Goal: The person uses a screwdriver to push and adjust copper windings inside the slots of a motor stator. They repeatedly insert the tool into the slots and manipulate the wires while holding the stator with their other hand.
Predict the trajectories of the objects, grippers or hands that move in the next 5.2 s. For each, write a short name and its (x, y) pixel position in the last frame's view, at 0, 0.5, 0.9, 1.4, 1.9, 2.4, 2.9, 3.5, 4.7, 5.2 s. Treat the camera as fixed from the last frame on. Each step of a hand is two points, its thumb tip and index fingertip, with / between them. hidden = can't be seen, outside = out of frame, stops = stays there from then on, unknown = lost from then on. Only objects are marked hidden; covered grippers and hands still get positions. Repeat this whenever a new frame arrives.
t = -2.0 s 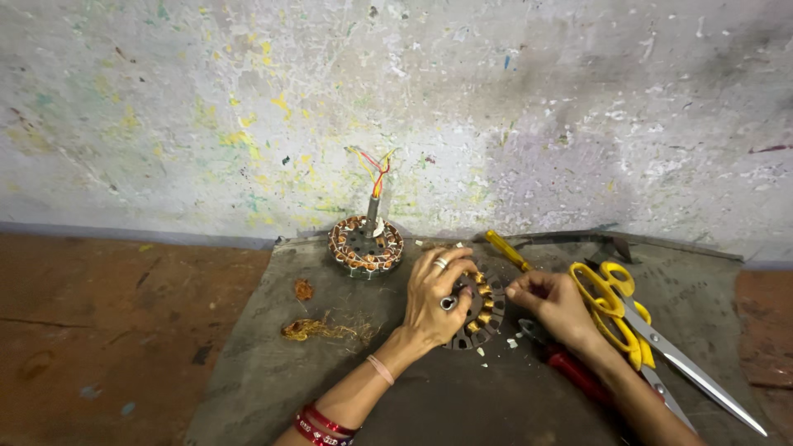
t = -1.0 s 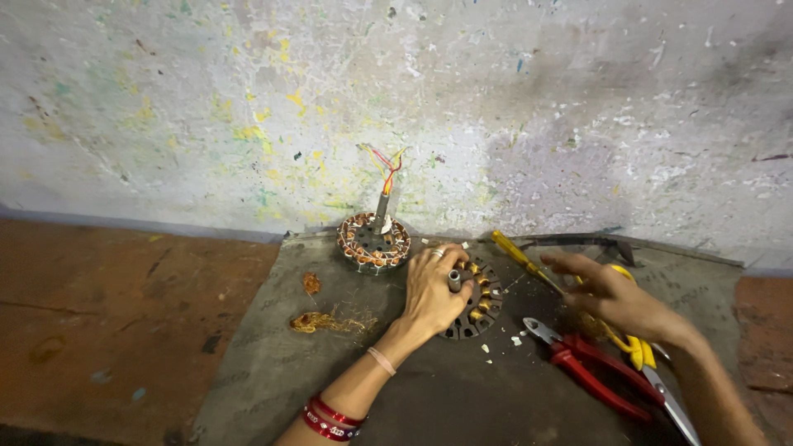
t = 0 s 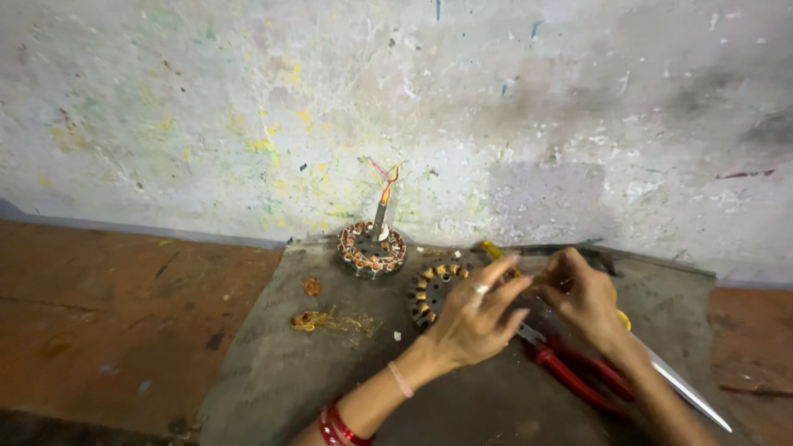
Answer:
small tangle of thin copper wire: (545, 284) (520, 280) (517, 279) (519, 277) (526, 288) (516, 286) (521, 279) (538, 293) (523, 283) (531, 287)
left hand: (531, 312)/(530, 271) (501, 269)/(513, 265) (504, 276)/(509, 273) (512, 275)/(516, 246) (515, 289)/(523, 277) (497, 280)/(508, 278) (514, 280)/(514, 280) (530, 297)/(532, 288) (513, 274)/(517, 280) (524, 280)/(529, 278)
right hand: (541, 288)/(554, 269) (521, 296)/(521, 276) (564, 283)/(581, 242) (531, 285)/(535, 283) (538, 283)/(529, 286) (530, 301)/(530, 293) (521, 303)/(518, 293) (542, 281)/(537, 276) (525, 300)/(534, 289) (548, 306)/(534, 312)

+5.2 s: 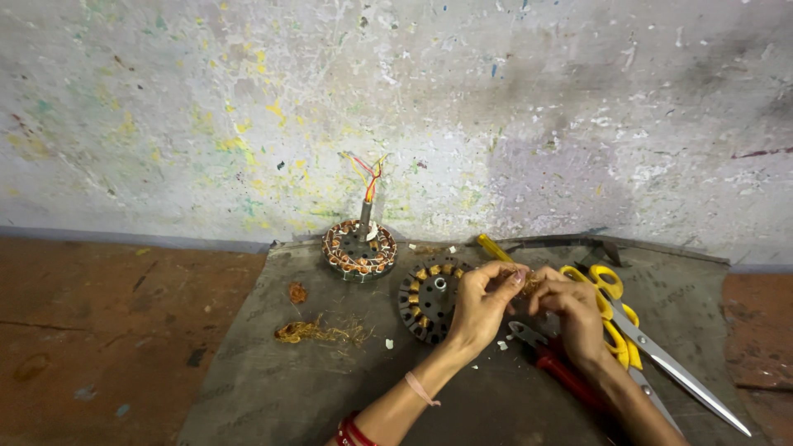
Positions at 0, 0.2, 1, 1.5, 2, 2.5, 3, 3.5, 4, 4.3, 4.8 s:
small tangle of thin copper wire: (530, 284) (523, 279) (530, 284) (532, 269) (529, 281) (534, 284) (526, 287) (552, 288) (546, 287) (543, 286) (537, 284)
left hand: (522, 277)/(528, 274) (513, 271)/(516, 273) (516, 272)/(520, 270) (525, 285)/(521, 264) (516, 278)/(515, 262) (521, 283)/(527, 273) (524, 278)/(535, 284) (555, 330)/(532, 285) (519, 292)/(514, 256) (521, 296)/(515, 256) (536, 279)/(516, 251)
right hand: (549, 303)/(534, 310) (567, 285)/(546, 280) (513, 293)/(524, 257) (537, 283)/(540, 253) (523, 293)/(528, 261) (554, 270)/(541, 256) (533, 283)/(525, 266) (587, 258)/(565, 257) (513, 306)/(512, 270) (510, 311)/(509, 261) (553, 269)/(535, 280)

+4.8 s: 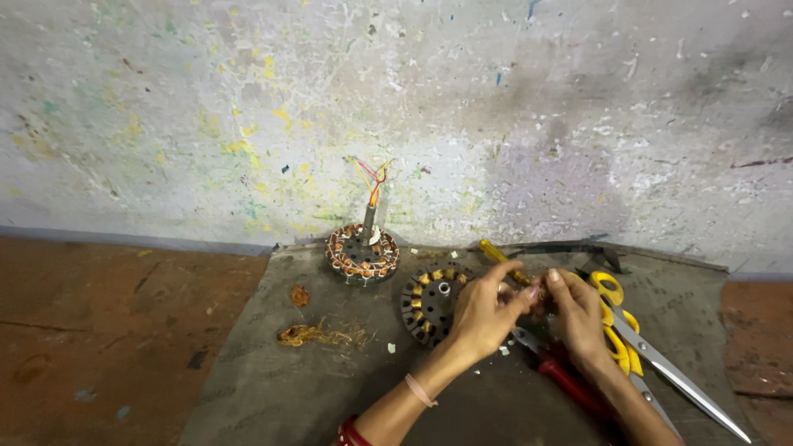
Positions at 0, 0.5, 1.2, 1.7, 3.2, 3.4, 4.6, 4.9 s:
left hand: (538, 287)/(517, 258) (544, 328)/(529, 276) (515, 301)/(517, 289) (525, 293)/(519, 260) (531, 296)/(530, 293) (535, 303)/(538, 291) (471, 295)/(442, 245) (468, 293)/(440, 253)
right hand: (553, 277)/(535, 287) (544, 283)/(530, 268) (515, 319)/(519, 256) (528, 300)/(525, 281) (540, 302)/(529, 273) (544, 293)/(531, 266) (527, 296)/(524, 289) (504, 321)/(508, 298)

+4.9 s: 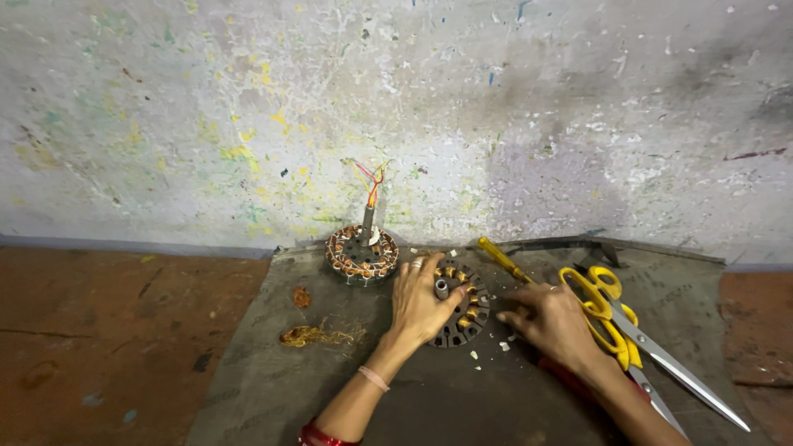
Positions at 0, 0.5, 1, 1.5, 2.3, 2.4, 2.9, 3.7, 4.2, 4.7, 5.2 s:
left hand: (465, 291)/(437, 251) (455, 297)/(444, 259) (453, 307)/(445, 265) (451, 305)/(446, 261) (460, 280)/(436, 254) (462, 282)/(436, 254) (467, 294)/(451, 260) (464, 284)/(442, 255) stops
right hand: (502, 318)/(506, 295) (515, 298)/(512, 298) (515, 308)/(515, 301) (521, 308)/(518, 311) (507, 302)/(504, 302) (501, 321)/(503, 298) (510, 302)/(507, 307) (500, 314)/(504, 324) (507, 319)/(509, 305) (505, 322)/(506, 314) (513, 303)/(527, 305)

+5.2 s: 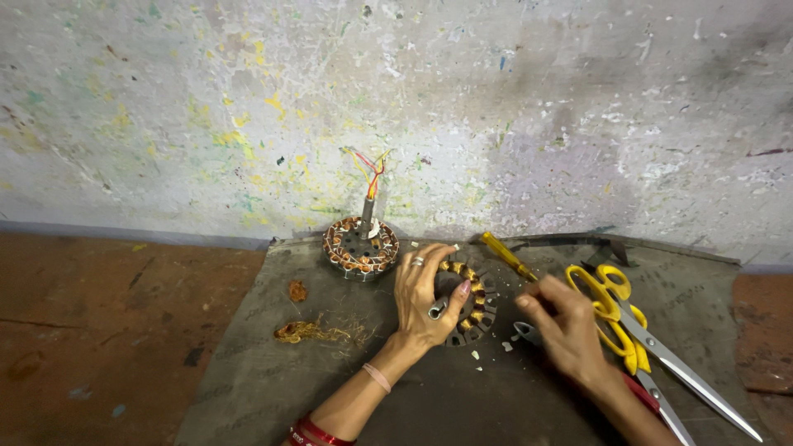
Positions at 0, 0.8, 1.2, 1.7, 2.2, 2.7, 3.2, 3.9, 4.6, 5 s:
dark slotted stator with copper coils: (457, 302) (457, 302) (457, 302) (457, 301) (456, 299) (459, 301) (449, 293) (449, 291) stops
left hand: (470, 283)/(450, 250) (469, 282)/(449, 250) (469, 282)/(449, 250) (470, 280)/(448, 250) (467, 277)/(445, 249) (470, 280)/(451, 249) (466, 277)/(440, 248) (465, 275)/(438, 249) (465, 287)/(431, 239) outside
right hand: (520, 299)/(534, 302) (521, 298)/(523, 288) (553, 266)/(520, 274) (513, 305)/(509, 291) (503, 314)/(523, 330) (534, 287)/(556, 299) (522, 284)/(517, 301) (516, 308)/(521, 299) (514, 309)/(518, 301) (514, 302)/(518, 291)

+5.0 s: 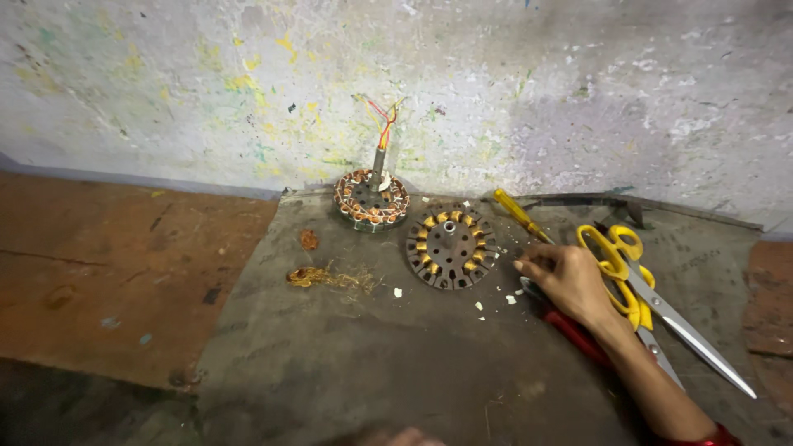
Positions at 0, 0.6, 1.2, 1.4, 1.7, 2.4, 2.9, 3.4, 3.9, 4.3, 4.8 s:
left hand: outside/(472, 397) (463, 289)/(438, 214) (476, 235)/(452, 201) (469, 238)/(449, 204) (468, 240)/(452, 200) (485, 261)/(473, 209) (485, 259)/(471, 206) (478, 246)/(460, 203) stops
right hand: (522, 265)/(527, 255) (524, 256)/(524, 262) (525, 245)/(522, 244) (509, 271)/(510, 251) (512, 263)/(516, 246) (525, 254)/(526, 249) (527, 253)/(528, 251) (509, 224)/(510, 224) (515, 224)/(509, 232) (515, 249)/(515, 236) (519, 239)/(518, 230)

